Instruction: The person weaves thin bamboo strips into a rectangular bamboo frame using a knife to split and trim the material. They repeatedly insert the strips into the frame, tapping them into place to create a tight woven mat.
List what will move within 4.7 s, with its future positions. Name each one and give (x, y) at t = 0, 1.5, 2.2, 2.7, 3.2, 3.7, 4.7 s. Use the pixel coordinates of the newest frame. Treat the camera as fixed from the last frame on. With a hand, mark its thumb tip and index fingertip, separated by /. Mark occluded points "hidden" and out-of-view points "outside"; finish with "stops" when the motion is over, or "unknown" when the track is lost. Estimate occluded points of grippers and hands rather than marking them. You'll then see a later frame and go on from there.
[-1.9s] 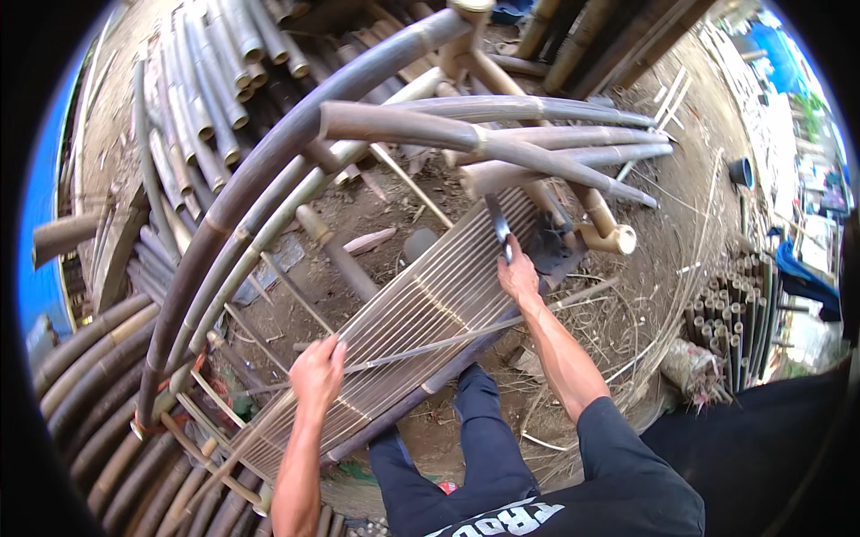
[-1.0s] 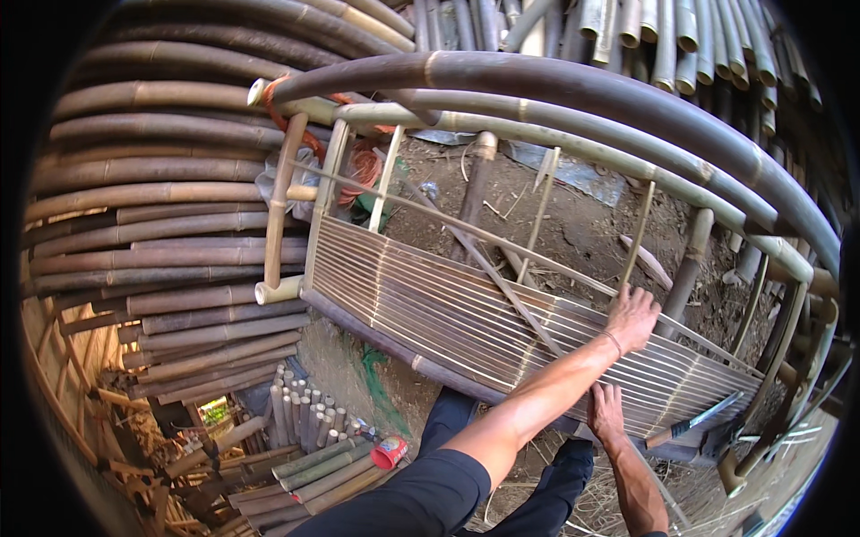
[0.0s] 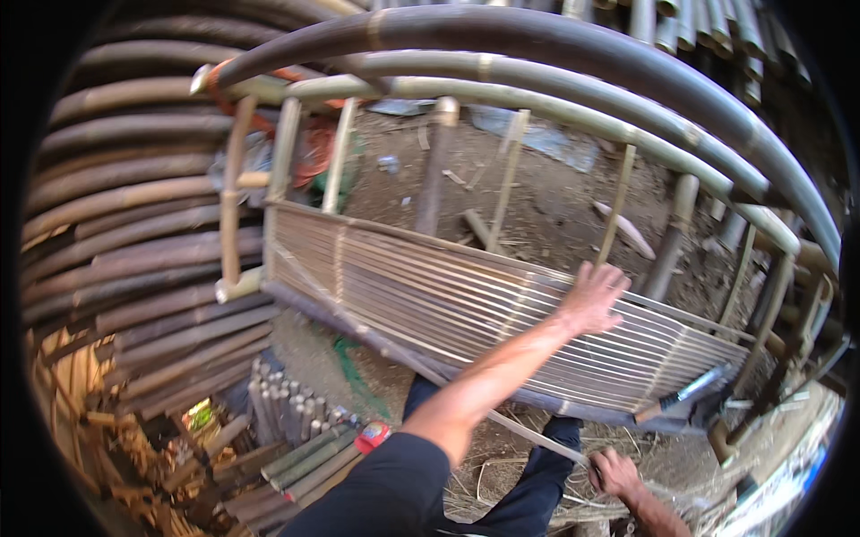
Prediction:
machete with wooden handle: (685, 392) (685, 392) (685, 392) (685, 392) (687, 393) (689, 355) (637, 344)
long thin bamboo strip: (517, 264) (452, 247) (587, 283) (629, 307) (595, 291) stops
long thin bamboo strip: (437, 379) (500, 377) stops
left hand: (618, 317)/(625, 280) (367, 211)/(347, 202) (562, 284)/(557, 268) (563, 282)/(556, 274) (561, 280)/(546, 276) (553, 284)/(544, 272) (406, 232)/(385, 207)
right hand: (589, 473)/(593, 459) (556, 271)/(566, 257) (625, 291)/(652, 269) (718, 335)/(728, 338) (652, 395)/(661, 410) (646, 380)/(668, 371) (616, 379)/(641, 360)

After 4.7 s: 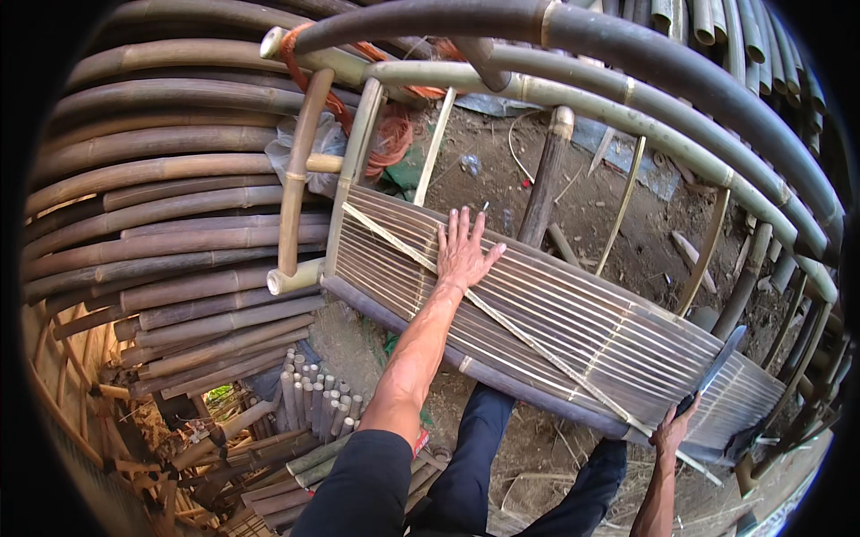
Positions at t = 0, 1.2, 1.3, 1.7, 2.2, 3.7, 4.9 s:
machete with wooden handle: (707, 377) (713, 376) (714, 374) (720, 374) (717, 376) (700, 452) outside
long thin bamboo strip: (564, 266) (564, 266) (564, 266) (564, 266) (564, 266) (488, 265) hidden
left hand: (502, 244)/(479, 213) (674, 334)/(680, 329) (675, 335)/(678, 331) (678, 330)/(669, 333) (516, 248)/(491, 218) (533, 291)/(499, 283) outside
right hand: (677, 407)/(702, 390) (667, 409)/(697, 393) (667, 409)/(696, 392) (674, 413)/(699, 395) (682, 417)/(707, 394) (653, 472)/(687, 459) outside

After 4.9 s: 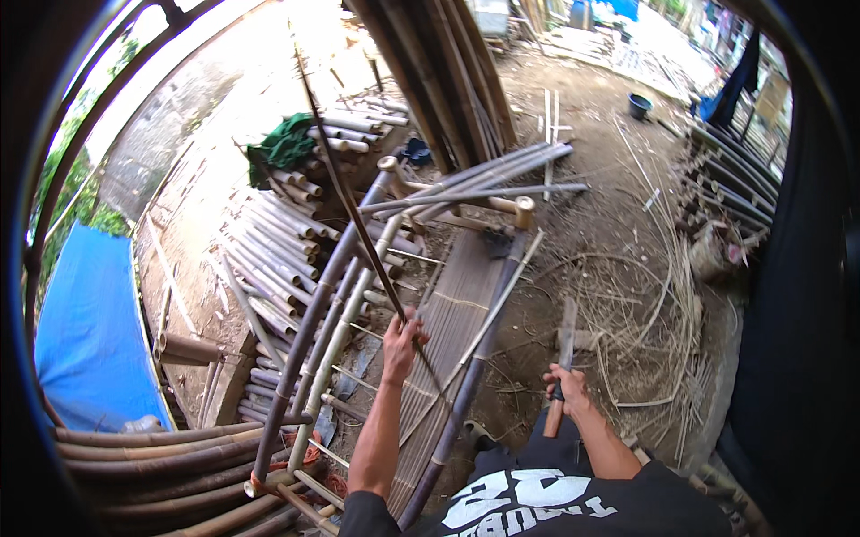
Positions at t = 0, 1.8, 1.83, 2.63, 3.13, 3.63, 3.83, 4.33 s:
machete with wooden handle: (564, 360) (615, 267) (631, 252) (630, 262) (614, 293) (674, 208) (692, 201) (636, 261)
long thin bamboo strip: (383, 275) (567, 301) (568, 302) (572, 314) (580, 312) (605, 325) (619, 321) (583, 299)
left hand: (413, 320)/(413, 313) (598, 327)/(604, 335) (598, 328)/(605, 336) (604, 333)/(611, 342) (610, 340)/(615, 350) (615, 365)/(618, 376) (603, 384)/(606, 398) (612, 334)/(617, 333)
right hand: (554, 365)/(553, 370) (635, 296)/(640, 297) (638, 291)/(642, 296) (634, 304)/(643, 303) (643, 298)/(649, 295) (688, 235)/(693, 248) (708, 225)/(710, 238) (658, 289)/(661, 292)

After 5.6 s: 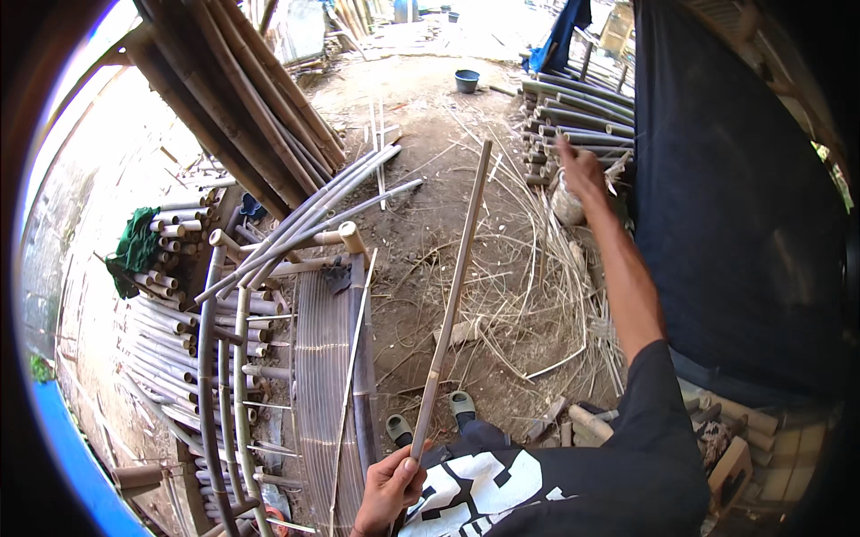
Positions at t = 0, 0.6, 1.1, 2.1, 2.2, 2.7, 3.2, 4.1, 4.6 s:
machete with wooden handle: (566, 150) (408, 269) (423, 233) (416, 273) (433, 242) (475, 175) (426, 269) (511, 184) (466, 216)
long thin bamboo strip: (442, 342) (416, 326) (425, 323) (421, 336) (426, 341) (443, 348) (427, 327) (432, 346) (443, 347)
left hand: (414, 457)/(430, 444) (397, 388)/(420, 366) (403, 399)/(427, 379) (409, 404)/(416, 382) (411, 406)/(417, 383) (415, 442)/(422, 418) (395, 413)/(426, 397) (401, 450)/(418, 449) (430, 436)/(442, 437)
right hand: (553, 146)/(562, 179) (439, 291)/(463, 287) (450, 257)/(475, 248) (444, 303)/(471, 293) (455, 281)/(480, 280) (498, 209)/(518, 216) (461, 285)/(479, 278) (524, 201)/(533, 221) (496, 248)/(508, 260)

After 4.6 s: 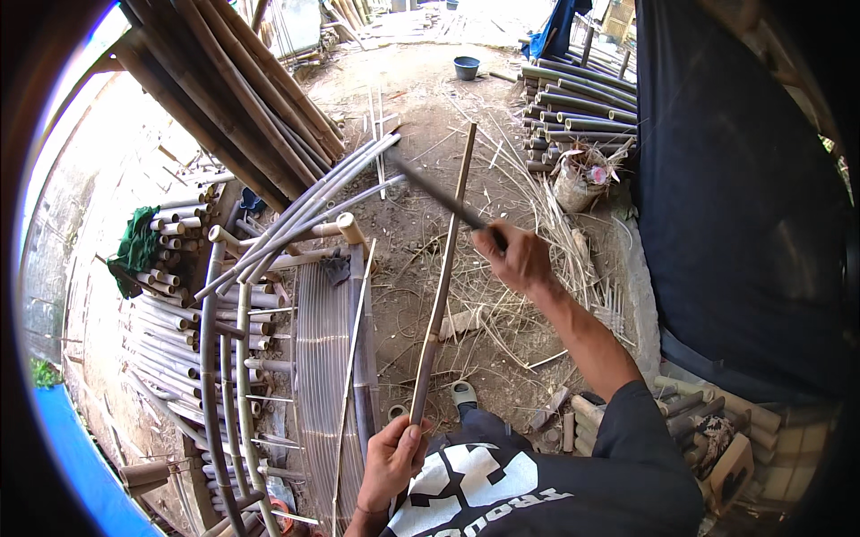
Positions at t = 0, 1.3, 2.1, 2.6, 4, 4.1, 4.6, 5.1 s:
machete with wooden handle: (454, 205) (513, 392) (533, 420) (536, 374) (423, 283) (445, 285) (447, 303) (442, 315)
long thin bamboo strip: (431, 342) (357, 460) (331, 444) (360, 332) (446, 259) (446, 259) (438, 260) (446, 269)
left hand: (419, 434)/(431, 434) (364, 452)/(354, 438) (348, 416)/(339, 405) (256, 377)/(308, 341) (426, 227)/(441, 251) (427, 225)/(443, 248) (406, 236)/(427, 248) (419, 244)/(428, 261)
right hand: (485, 238)/(500, 250) (506, 392)/(509, 400) (527, 418)/(527, 423) (540, 392)/(541, 398) (456, 309)/(461, 320) (457, 311)/(463, 319) (462, 324)/(468, 333) (454, 325)/(461, 330)

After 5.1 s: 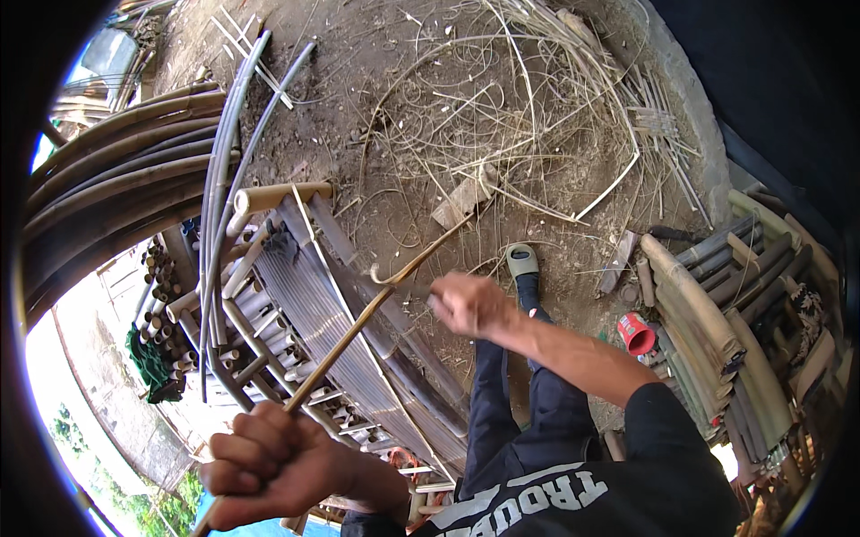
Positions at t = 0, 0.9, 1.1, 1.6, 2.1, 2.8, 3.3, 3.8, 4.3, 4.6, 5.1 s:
machete with wooden handle: (410, 291) (385, 343) (365, 336) (451, 253) (342, 386) (380, 296) (424, 252) (316, 380) (411, 308) (550, 298) (826, 370)
long thin bamboo strip: (312, 381) (337, 409) (334, 410) (332, 393) (305, 445) (311, 428) (285, 403) (270, 427) (260, 403) (318, 347) (762, 400)
left hand: (216, 522)/(255, 481) outside/(291, 506) outside/(290, 503) outside/(275, 499) outside/(279, 533) outside outside/(239, 519) outside/(224, 498) (181, 515)/(206, 478) (197, 466)/(210, 461) (423, 497)/(457, 485)
right hand: (436, 297)/(451, 298) (427, 359)/(436, 352) (428, 346)/(440, 344) (469, 276)/(485, 280) (428, 397)/(443, 387) (429, 334)/(445, 334) (445, 264)/(459, 268) (386, 380)/(402, 371) (424, 322)/(437, 315) (537, 305)/(524, 279) (792, 415)/(769, 366)

